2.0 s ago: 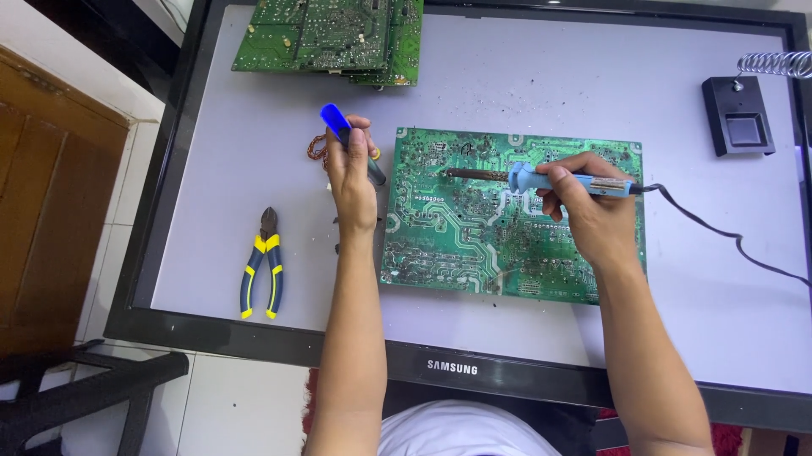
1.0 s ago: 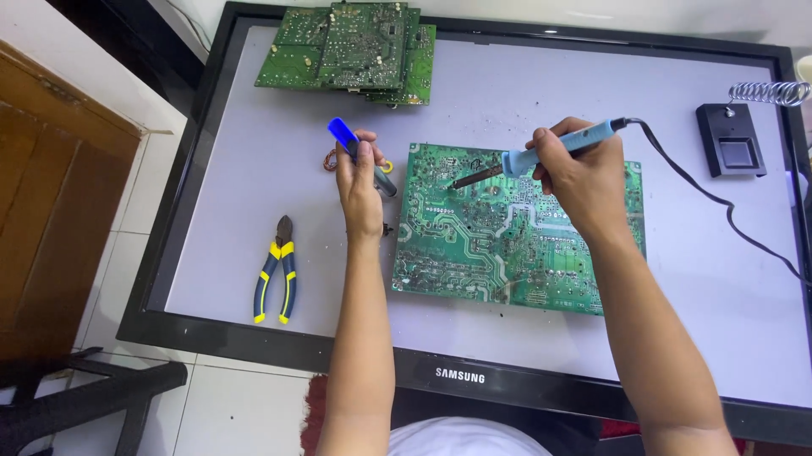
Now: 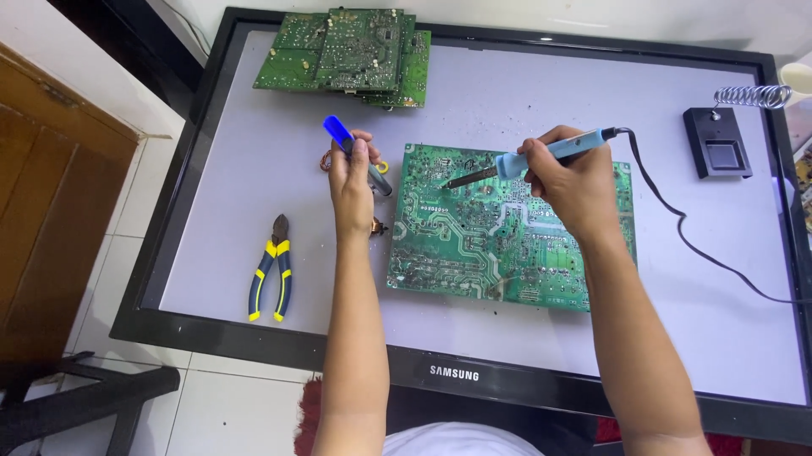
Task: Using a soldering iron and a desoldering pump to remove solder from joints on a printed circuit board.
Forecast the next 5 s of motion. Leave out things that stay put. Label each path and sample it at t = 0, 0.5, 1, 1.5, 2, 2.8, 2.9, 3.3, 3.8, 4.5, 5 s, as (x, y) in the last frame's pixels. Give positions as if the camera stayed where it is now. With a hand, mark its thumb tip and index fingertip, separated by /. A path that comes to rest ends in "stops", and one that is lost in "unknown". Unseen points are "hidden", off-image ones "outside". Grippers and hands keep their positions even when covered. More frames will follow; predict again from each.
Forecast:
light blue soldering iron: (520, 162) (518, 188) (534, 185) (530, 192) (532, 191) (534, 189) (534, 189) (536, 189) (534, 188) stops
left hand: (358, 141)/(369, 139) (335, 141)/(347, 137) (339, 141)/(345, 137) (340, 141)/(347, 137) (348, 142)/(355, 138) (349, 141)/(357, 137) (349, 142)/(357, 138) (351, 142)/(358, 138) (352, 141)/(358, 136) (364, 144)/(362, 137) (363, 144)/(360, 137)
right hand: (523, 145)/(524, 155) (515, 182)/(515, 183) (550, 164)/(539, 178) (538, 192)/(538, 185) (549, 178)/(538, 180) (552, 174)/(541, 181) (554, 173)/(542, 180) (554, 173)/(542, 178) (553, 173)/(542, 179) (547, 175)/(535, 181) (545, 175)/(535, 181)

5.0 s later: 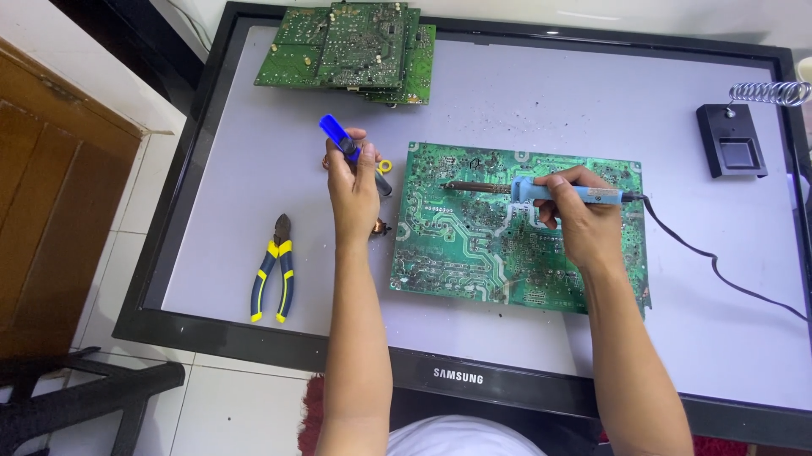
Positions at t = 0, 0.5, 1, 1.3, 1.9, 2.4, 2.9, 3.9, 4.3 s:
light blue soldering iron: (535, 191) (533, 196) (523, 210) (519, 215) (519, 213) (529, 199) (533, 198) (526, 198) (521, 179)
blue and silver desoldering pump: (355, 155) (356, 155) (356, 155) (356, 155) (356, 154) (356, 155) (355, 155) (348, 155) (334, 153)
left hand: (364, 144)/(362, 137) (367, 144)/(365, 139) (366, 145)/(364, 138) (366, 145)/(364, 138) (367, 146)/(364, 138) (365, 144)/(363, 138) (368, 145)/(358, 137) (360, 145)/(354, 137) (344, 141)/(334, 132)
right hand: (553, 176)/(541, 182) (543, 187)/(537, 190) (523, 214)/(521, 211) (520, 222)/(514, 222) (524, 217)/(519, 218) (542, 194)/(531, 191) (549, 192)/(538, 190) (530, 197)/(527, 188) (524, 182)/(521, 179)

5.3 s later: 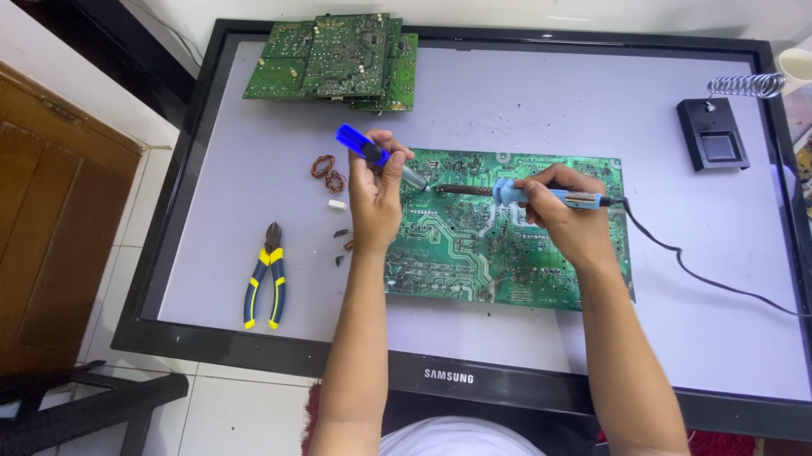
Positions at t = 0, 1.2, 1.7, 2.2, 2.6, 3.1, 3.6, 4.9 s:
light blue soldering iron: (516, 194) (521, 182) (522, 180) (517, 183) (518, 181) (519, 181) (515, 188) (536, 181)
blue and silver desoldering pump: (383, 158) (350, 171) (353, 162) (322, 161) (336, 161) (363, 160) (369, 161) (397, 158)
left hand: (397, 153)/(393, 139) (318, 152)/(363, 171) (345, 150)/(364, 142) (330, 151)/(317, 138) (346, 152)/(328, 136) (375, 155)/(359, 138) (382, 156)/(367, 137) (414, 155)/(407, 142)
right hand: (526, 188)/(519, 187) (532, 170)/(526, 169) (527, 171)/(529, 169) (516, 180)/(521, 173) (516, 175)/(520, 174) (525, 170)/(525, 172) (521, 182)/(521, 178) (545, 173)/(541, 170)

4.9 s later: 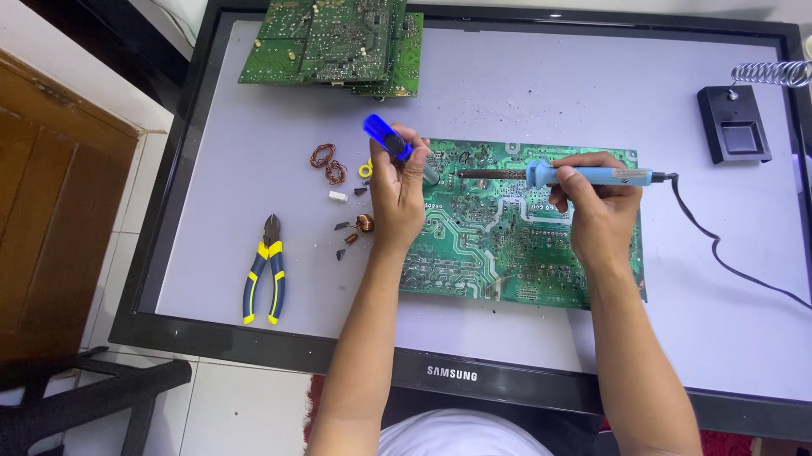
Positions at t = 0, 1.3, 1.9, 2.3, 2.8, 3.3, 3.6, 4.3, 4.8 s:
light blue soldering iron: (549, 175) (523, 180) (525, 179) (513, 182) (506, 183) (525, 180) (591, 213) (634, 282) (713, 243)
blue and silver desoldering pump: (402, 151) (358, 150) (343, 154) (341, 154) (337, 154) (306, 167) (347, 195) (366, 257) (365, 221)
large green circuit board: (516, 222) (516, 222) (516, 222) (516, 222) (516, 222) (516, 222) (516, 222) (511, 224) (529, 195)
left hand: (420, 147)/(413, 133) (352, 140)/(376, 138) (347, 145)/(358, 138) (344, 143)/(353, 137) (340, 141)/(349, 137) (319, 143)/(304, 136) (371, 190)/(370, 188) (389, 244)/(384, 240) (397, 195)/(393, 198)
right hand: (560, 166)/(555, 163) (530, 172)/(526, 169) (538, 168)/(532, 167) (524, 174)/(519, 171) (513, 177)/(511, 173) (530, 181)/(531, 170) (591, 235)/(591, 223) (613, 313)/(615, 304) (681, 262)/(674, 265)

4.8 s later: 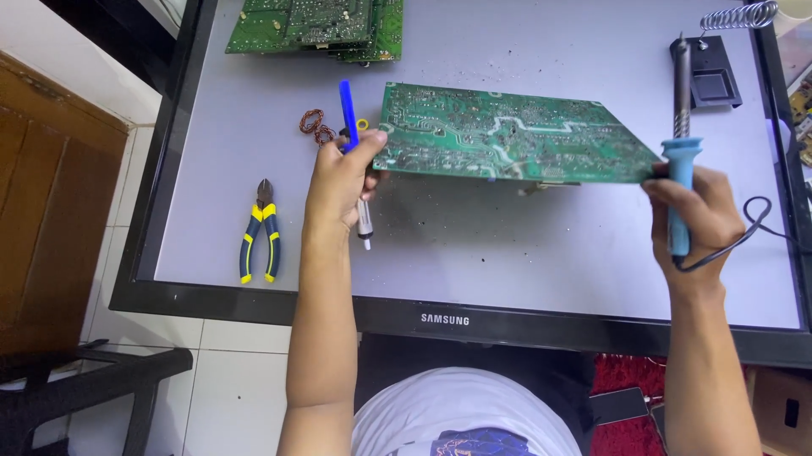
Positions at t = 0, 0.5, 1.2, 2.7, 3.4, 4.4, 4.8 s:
light blue soldering iron: (681, 158) (628, 216) (583, 199) (517, 189) (517, 172) (504, 177) (505, 180)
blue and silver desoldering pump: (355, 165) (356, 213) (328, 177) (342, 150) stops
large green circuit board: (510, 133) (498, 166) stops
left hand: (385, 135)/(381, 142) (383, 199)/(379, 189) (353, 165)/(342, 163) (352, 146)/(353, 136) (354, 150)/(352, 142) stops
right hand: (654, 181)/(647, 184) (619, 235)/(608, 239) (579, 226)/(580, 210) (532, 170)/(548, 170) (534, 152)/(553, 153) (521, 153)/(538, 153) (519, 156)/(537, 155)

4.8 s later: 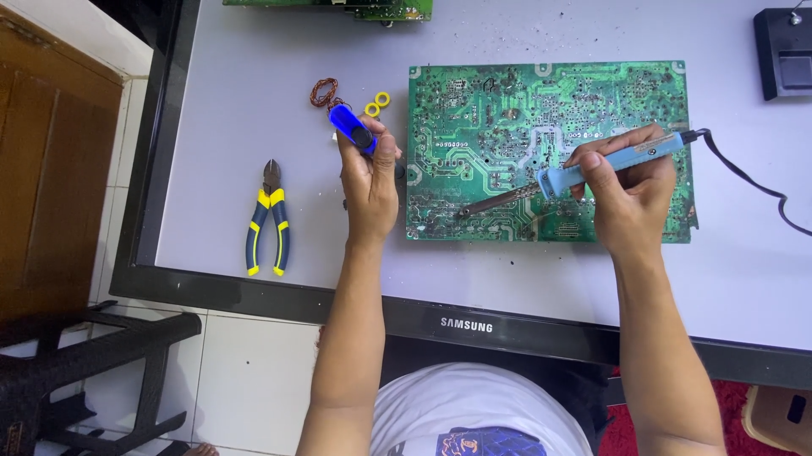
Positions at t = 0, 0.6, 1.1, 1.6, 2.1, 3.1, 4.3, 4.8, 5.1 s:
light blue soldering iron: (563, 179) (560, 173) (556, 165) (554, 164) (562, 171) (568, 164) (565, 172) (544, 142) (500, 112)
left hand: (384, 139)/(379, 132) (345, 154)/(385, 146) (338, 146)/(375, 143) (347, 141)/(376, 142) (349, 141)/(375, 143) (354, 139)/(372, 143) (357, 140)/(372, 142) (325, 154)/(379, 155) (337, 150)/(376, 153)
right hand: (586, 152)/(607, 152) (577, 148)/(600, 142) (575, 137)/(590, 132) (567, 147)/(591, 131) (580, 149)/(598, 140) (593, 142)/(617, 142) (590, 145)/(609, 149) (559, 122)/(576, 103) (498, 75)/(514, 60)

